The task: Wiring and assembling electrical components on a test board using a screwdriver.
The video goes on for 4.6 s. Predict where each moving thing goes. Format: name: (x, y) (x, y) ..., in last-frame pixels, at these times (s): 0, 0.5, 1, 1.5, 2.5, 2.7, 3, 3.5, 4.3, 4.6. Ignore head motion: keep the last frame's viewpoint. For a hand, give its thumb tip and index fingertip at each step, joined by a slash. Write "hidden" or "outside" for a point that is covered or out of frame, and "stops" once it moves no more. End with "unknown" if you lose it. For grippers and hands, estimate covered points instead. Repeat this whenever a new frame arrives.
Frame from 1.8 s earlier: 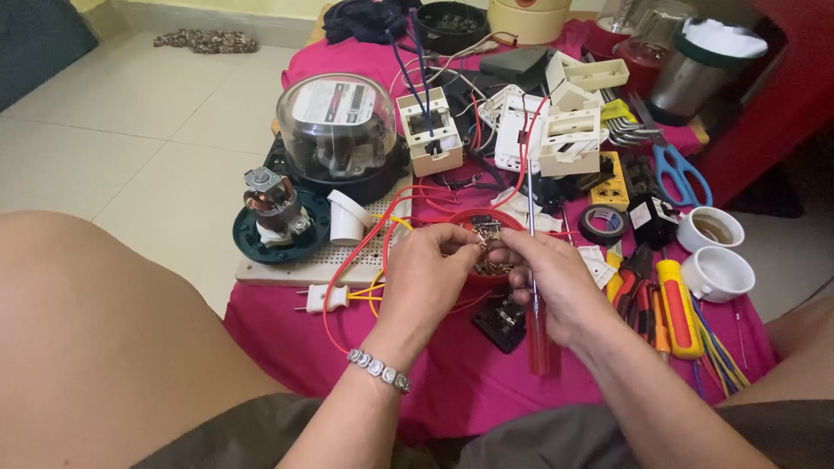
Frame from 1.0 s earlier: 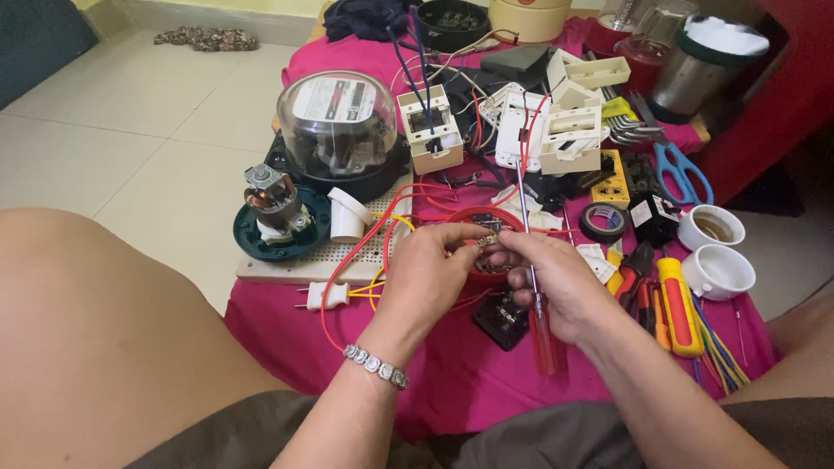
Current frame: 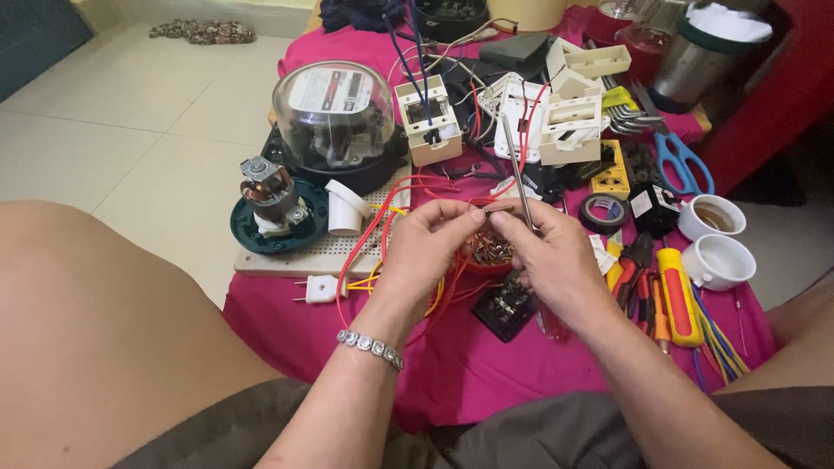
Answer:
red-handled screwdriver: (532, 234) (537, 253) (501, 281) (499, 275) (501, 301) (502, 301) (504, 301) (506, 303) (489, 268) (491, 255)
small brass terminal piece: (487, 211) (474, 214) (423, 181) (427, 180) (429, 174) (425, 174) (430, 173) (433, 174) (430, 179) (430, 181)
left hand: (480, 217)/(477, 213) (466, 210)/(462, 209) (410, 187)/(408, 190) (411, 185)/(412, 187) (407, 180)/(417, 182) (406, 180)/(414, 181) (411, 182)/(417, 178) (420, 182)/(423, 184) (418, 186)/(421, 194) (419, 188)/(420, 195)
right hand: (498, 219)/(492, 212) (497, 225)/(496, 226) (481, 263)/(469, 245) (482, 257)/(472, 240) (477, 254)/(445, 249) (478, 251)/(448, 248) (481, 252)/(447, 246) (475, 256)/(457, 249) (485, 260)/(468, 247) (489, 254)/(468, 240)

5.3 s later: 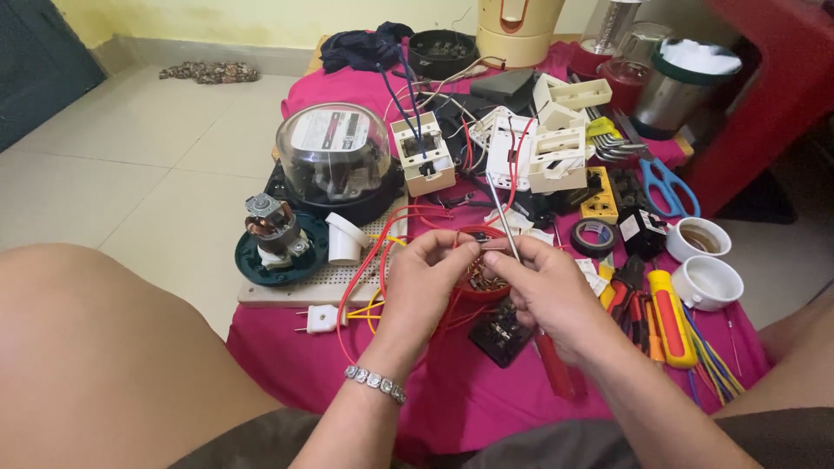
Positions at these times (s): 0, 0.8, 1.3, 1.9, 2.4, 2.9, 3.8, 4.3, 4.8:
red-handled screwdriver: (526, 284) (539, 285) (539, 289) (536, 291) (537, 296) (530, 305) (524, 303) stops
left hand: (479, 252)/(475, 242) (488, 270)/(486, 249) (484, 270)/(488, 252) (474, 272)/(485, 256) (476, 271)/(484, 255) (479, 266)/(483, 251) stops
right hand: (488, 256)/(481, 247) (504, 249)/(500, 250) (503, 250)/(501, 250) (502, 253)/(499, 254) (501, 254)/(498, 255) stops

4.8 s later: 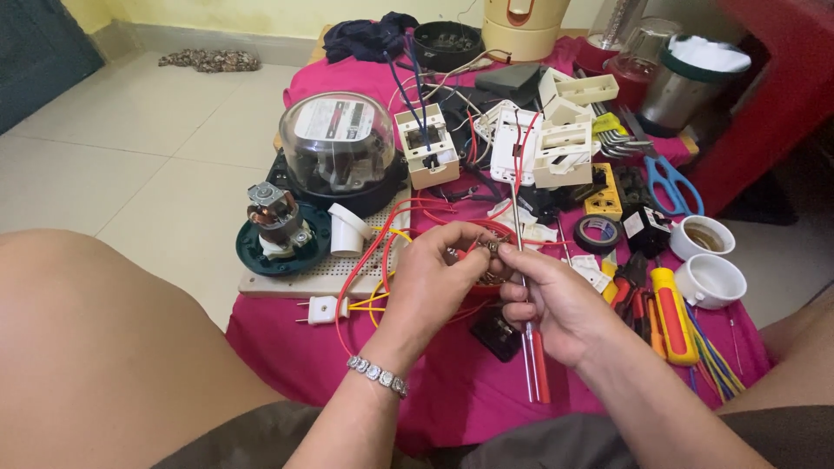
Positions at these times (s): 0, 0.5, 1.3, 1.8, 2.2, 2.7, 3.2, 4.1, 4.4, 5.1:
small brass terminal piece: (493, 246) (495, 247) (499, 245) (491, 244) (476, 259) (498, 254) (499, 242) (474, 257) (470, 264) (478, 258)
red wire: (340, 296) (341, 296) (340, 297) (340, 297) (342, 299) (474, 421) stops
left hand: (486, 258)/(492, 242) (490, 260)/(495, 244) (466, 241)/(473, 227) (472, 244)/(478, 236) (468, 240)/(473, 233) (474, 233)/(480, 233) (458, 223)/(459, 227) (471, 242)/(465, 237) (470, 242)/(465, 243) (466, 236)/(472, 239)
right hand: (499, 249)/(498, 254) (502, 251)/(499, 254) (507, 248)/(504, 255) (495, 240)/(491, 244) (487, 256)/(477, 258) (505, 248)/(483, 253) (509, 243)/(491, 242) (486, 257)/(475, 259) (482, 263)/(472, 264) (488, 256)/(476, 257)

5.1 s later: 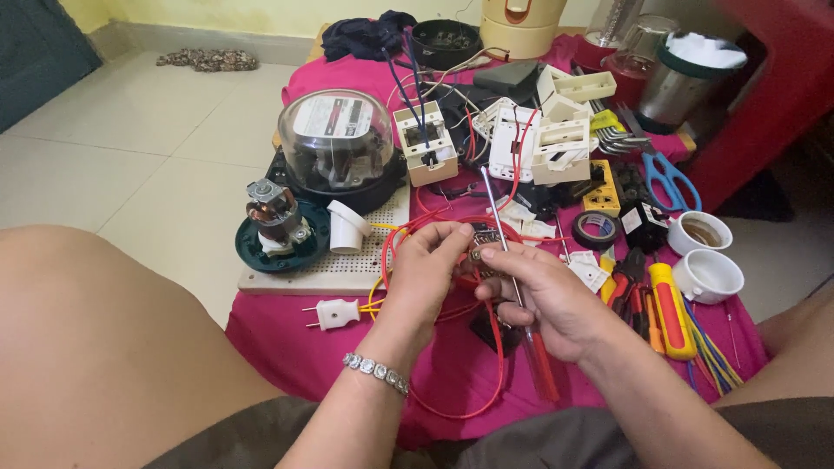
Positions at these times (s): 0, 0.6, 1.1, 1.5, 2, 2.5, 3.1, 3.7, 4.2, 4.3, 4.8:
small brass terminal piece: (477, 254) (488, 247) (489, 246) (491, 244) (488, 251) (485, 255) stops
left hand: (465, 232)/(471, 235) (475, 223)/(478, 228) (473, 224)/(477, 227) (474, 222)/(479, 226) (475, 225)/(482, 231) (470, 232)/(477, 238) (469, 237)/(477, 241) (480, 245)/(480, 249) stops
right hand: (487, 252)/(475, 253) (494, 245)/(486, 246) (496, 244)/(479, 245) (502, 244)/(483, 246) (499, 250)/(481, 249) (496, 254)/(484, 255) stops

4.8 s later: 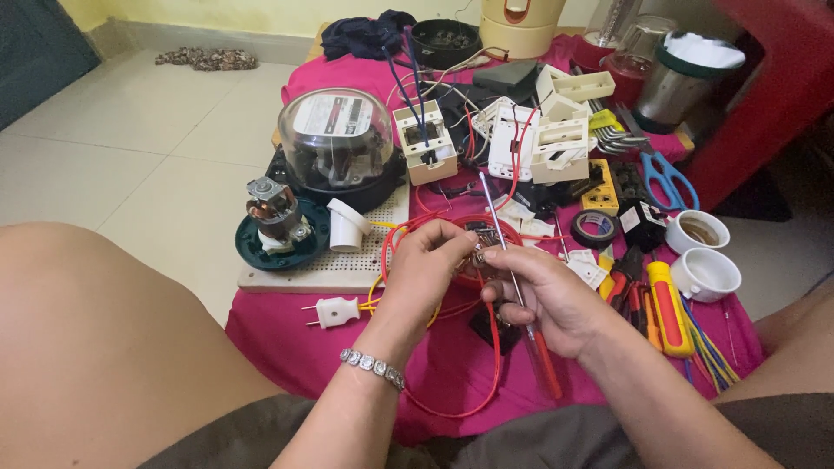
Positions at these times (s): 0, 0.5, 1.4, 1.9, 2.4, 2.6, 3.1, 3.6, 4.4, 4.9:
small brass terminal piece: (480, 257) (476, 257) (481, 254) (484, 252) (495, 243) (494, 243) (493, 244) (490, 249) (489, 236) (489, 234)
red wire: (469, 413) (470, 411) (469, 410) (469, 410) (469, 404) (469, 405) (469, 405) (468, 406) (467, 387) (456, 368)
left hand: (474, 241)/(475, 246) (475, 240)/(477, 246) (472, 247)/(476, 256) (470, 243)/(473, 252) (485, 249)/(487, 244) (484, 247)/(488, 243) (483, 243)/(485, 243) (480, 245)/(485, 249) (447, 216)/(454, 219) (435, 206)/(445, 209)
right hand: (488, 254)/(482, 256) (488, 257)/(479, 255) (491, 252)/(484, 254) (494, 253)/(485, 255) (503, 247)/(494, 246) (502, 247)/(493, 248) (501, 248)/(492, 248) (498, 249)/(487, 249) (501, 241)/(486, 243) (503, 237)/(487, 240)

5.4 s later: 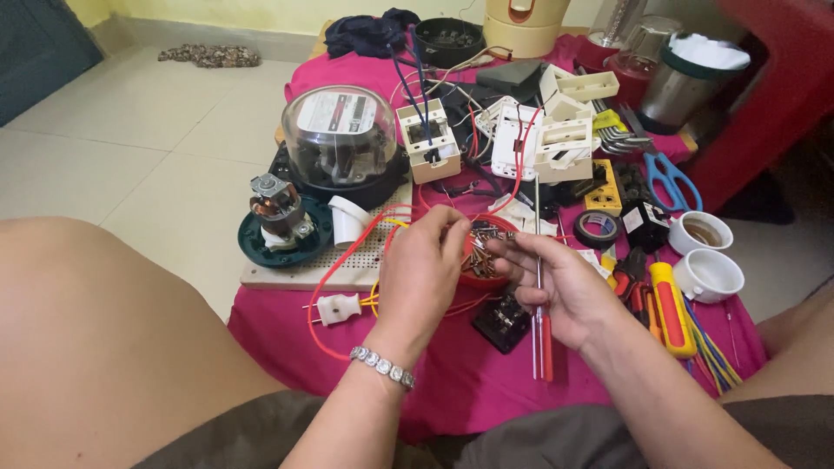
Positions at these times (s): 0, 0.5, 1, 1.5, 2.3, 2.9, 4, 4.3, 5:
small brass terminal piece: (504, 237) (501, 238) (498, 242) (499, 244) (499, 248) (496, 253) stops
red wire: (313, 302) (335, 300) (326, 302) stops
left hand: (463, 228)/(466, 230) (470, 246)/(478, 238) (473, 255)/(477, 241) (479, 259)/(483, 245) (474, 257)/(483, 250) (470, 257)/(481, 251) (470, 257)/(479, 252) (471, 259)/(477, 254) (475, 255)/(484, 249)
right hand: (520, 234)/(508, 239) (517, 235)/(508, 238) (513, 239)/(504, 241) (515, 241)/(506, 243) (515, 242)/(507, 245) (514, 243)/(505, 245) (511, 246)/(499, 255) (512, 242)/(499, 254) (508, 250)/(498, 262)

